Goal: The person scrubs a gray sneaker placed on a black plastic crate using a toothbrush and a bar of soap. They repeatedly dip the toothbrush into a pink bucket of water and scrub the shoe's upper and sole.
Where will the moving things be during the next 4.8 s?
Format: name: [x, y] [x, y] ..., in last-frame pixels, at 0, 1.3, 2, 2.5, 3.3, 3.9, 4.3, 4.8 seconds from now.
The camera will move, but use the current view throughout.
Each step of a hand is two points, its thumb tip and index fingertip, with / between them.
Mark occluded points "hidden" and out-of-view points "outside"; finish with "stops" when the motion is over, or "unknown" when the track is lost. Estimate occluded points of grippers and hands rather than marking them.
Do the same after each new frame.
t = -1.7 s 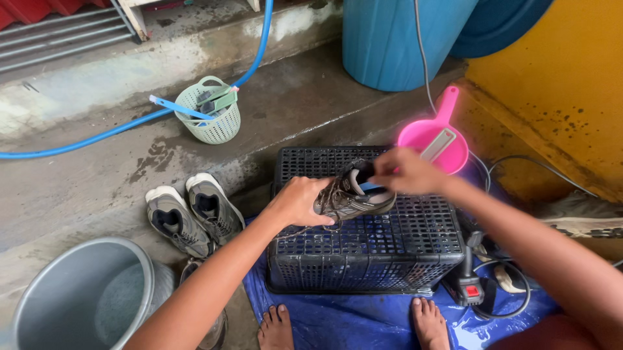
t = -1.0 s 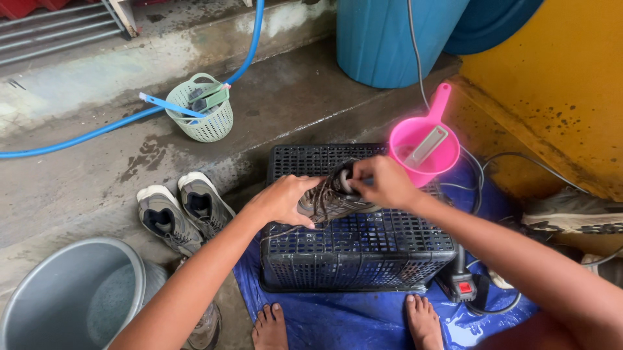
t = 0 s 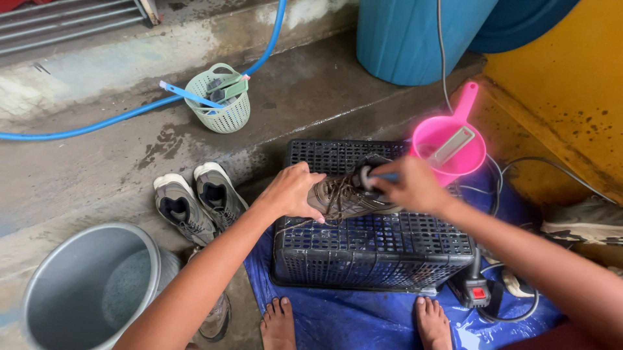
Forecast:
blue long-handled brush: [387, 178] [377, 183] [381, 185] [384, 186] [393, 188] [377, 185] [387, 181] [393, 184]
right hand: [372, 185]/[369, 179] [383, 182]/[379, 192] [384, 195]/[374, 191] [388, 183]/[375, 185] [403, 186]/[391, 193] [377, 183]/[372, 186] [374, 189]/[364, 196] [403, 183]/[392, 184]

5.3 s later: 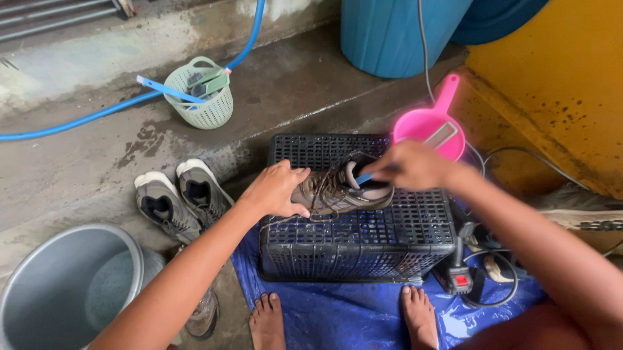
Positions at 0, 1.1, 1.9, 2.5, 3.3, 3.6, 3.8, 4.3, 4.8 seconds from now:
blue long-handled brush: [369, 176] [389, 175] [386, 175] [368, 184] [367, 183] [376, 176] [383, 172] [397, 163] [432, 136]
left hand: [305, 218]/[308, 170] [305, 216]/[307, 169] [305, 218]/[306, 169] [307, 218]/[307, 170] [308, 219]/[309, 169] [307, 220]/[308, 171] [307, 219]/[310, 170] [305, 218]/[310, 170] [330, 174]/[349, 178]
right hand: [367, 180]/[361, 177] [400, 173]/[390, 172] [395, 173]/[388, 170] [366, 183]/[360, 189] [366, 183]/[361, 185] [358, 192]/[355, 196] [394, 175]/[383, 171] [418, 155]/[410, 148] [452, 130]/[454, 123]

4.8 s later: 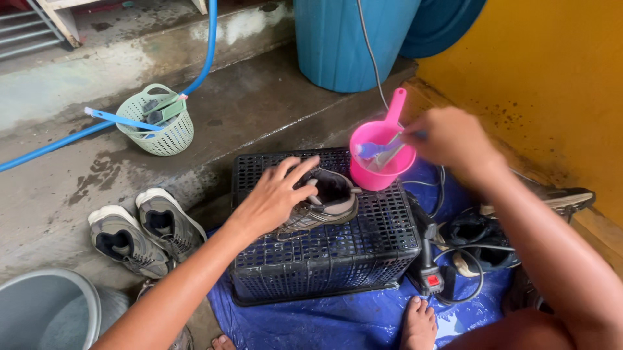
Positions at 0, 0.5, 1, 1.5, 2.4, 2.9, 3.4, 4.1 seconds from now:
blue long-handled brush: [386, 147] [404, 144] [328, 199] [342, 189] [326, 197] [323, 197] [339, 189] [344, 191]
left hand: [291, 192]/[310, 194] [304, 209]/[300, 198] [284, 243]/[286, 175] [287, 236]/[280, 193] stops
right hand: [401, 140]/[404, 133] [433, 145]/[430, 133] [338, 197]/[329, 196] [354, 173]/[357, 176] [328, 191]/[332, 202] [327, 189]/[335, 200] [351, 186]/[341, 189] [353, 181]/[356, 184]

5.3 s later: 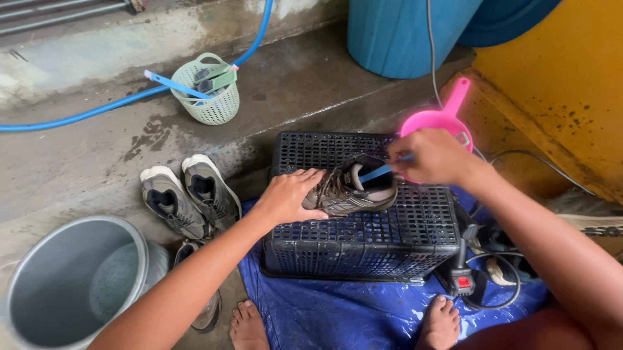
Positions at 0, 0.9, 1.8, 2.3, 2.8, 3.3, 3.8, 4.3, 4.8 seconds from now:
blue long-handled brush: [380, 171] [378, 183] [371, 179] [380, 177] [366, 187] [369, 188] [383, 183] [390, 184] [380, 182]
right hand: [394, 169]/[394, 165] [366, 194]/[361, 192] [376, 179]/[374, 178] [394, 171]/[393, 171] [372, 182]/[367, 186] [371, 183]/[372, 187] [398, 182]/[401, 185] [398, 175]/[394, 182] [374, 187]/[373, 191]

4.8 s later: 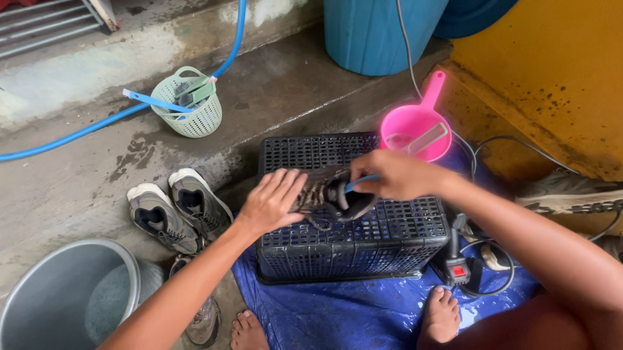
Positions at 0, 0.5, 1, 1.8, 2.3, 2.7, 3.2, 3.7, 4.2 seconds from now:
gray-brown laced sneaker: [323, 192] [313, 175] [300, 176] [300, 180] [300, 181] [299, 180] [300, 181] [300, 182] [304, 179]
blue long-handled brush: [361, 181] [360, 185] [342, 183] [348, 169] [350, 180] [354, 182] [366, 186] [352, 193] hidden
left hand: [305, 214]/[306, 178] [305, 204]/[301, 153] [296, 202]/[305, 150] [287, 206]/[312, 152] [287, 209]/[317, 155] stops
right hand: [355, 186]/[355, 189] [350, 190]/[350, 184] [347, 190]/[342, 192] [359, 178]/[354, 174] [355, 187]/[349, 183] [368, 191]/[359, 187] [385, 188]/[379, 188] [362, 199]/[354, 193] [357, 190]/[348, 181]

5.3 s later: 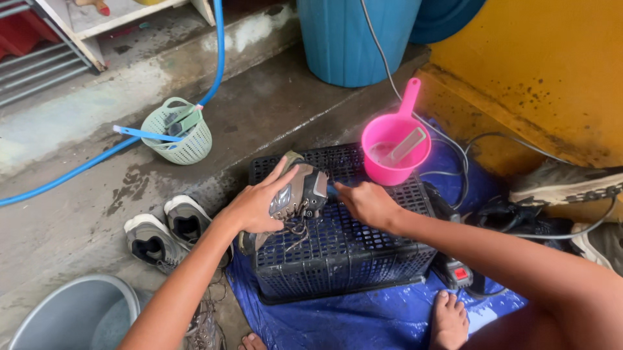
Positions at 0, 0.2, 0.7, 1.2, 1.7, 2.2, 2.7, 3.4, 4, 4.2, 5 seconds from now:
blue long-handled brush: [332, 190] [338, 207] [334, 212] [330, 218] [341, 188] [336, 204] [336, 203] [336, 212] [339, 217] [347, 201] [393, 159]
left hand: [275, 228]/[300, 167] [274, 225]/[299, 167] [276, 230]/[303, 171] [274, 227]/[302, 170] [272, 229]/[306, 175] [275, 229]/[306, 172] [277, 231]/[306, 173] [276, 223]/[306, 169] [276, 226]/[308, 171] [275, 225]/[307, 171] [261, 246]/[247, 205]
right hand: [340, 198]/[334, 187] [353, 217]/[345, 214] [336, 202]/[340, 206] [335, 221]/[327, 219] [349, 197]/[347, 191] [345, 220]/[343, 220] [345, 218]/[343, 219] [344, 229]/[340, 229] [349, 233]/[351, 241] [365, 218]/[373, 230] [413, 160]/[412, 163]

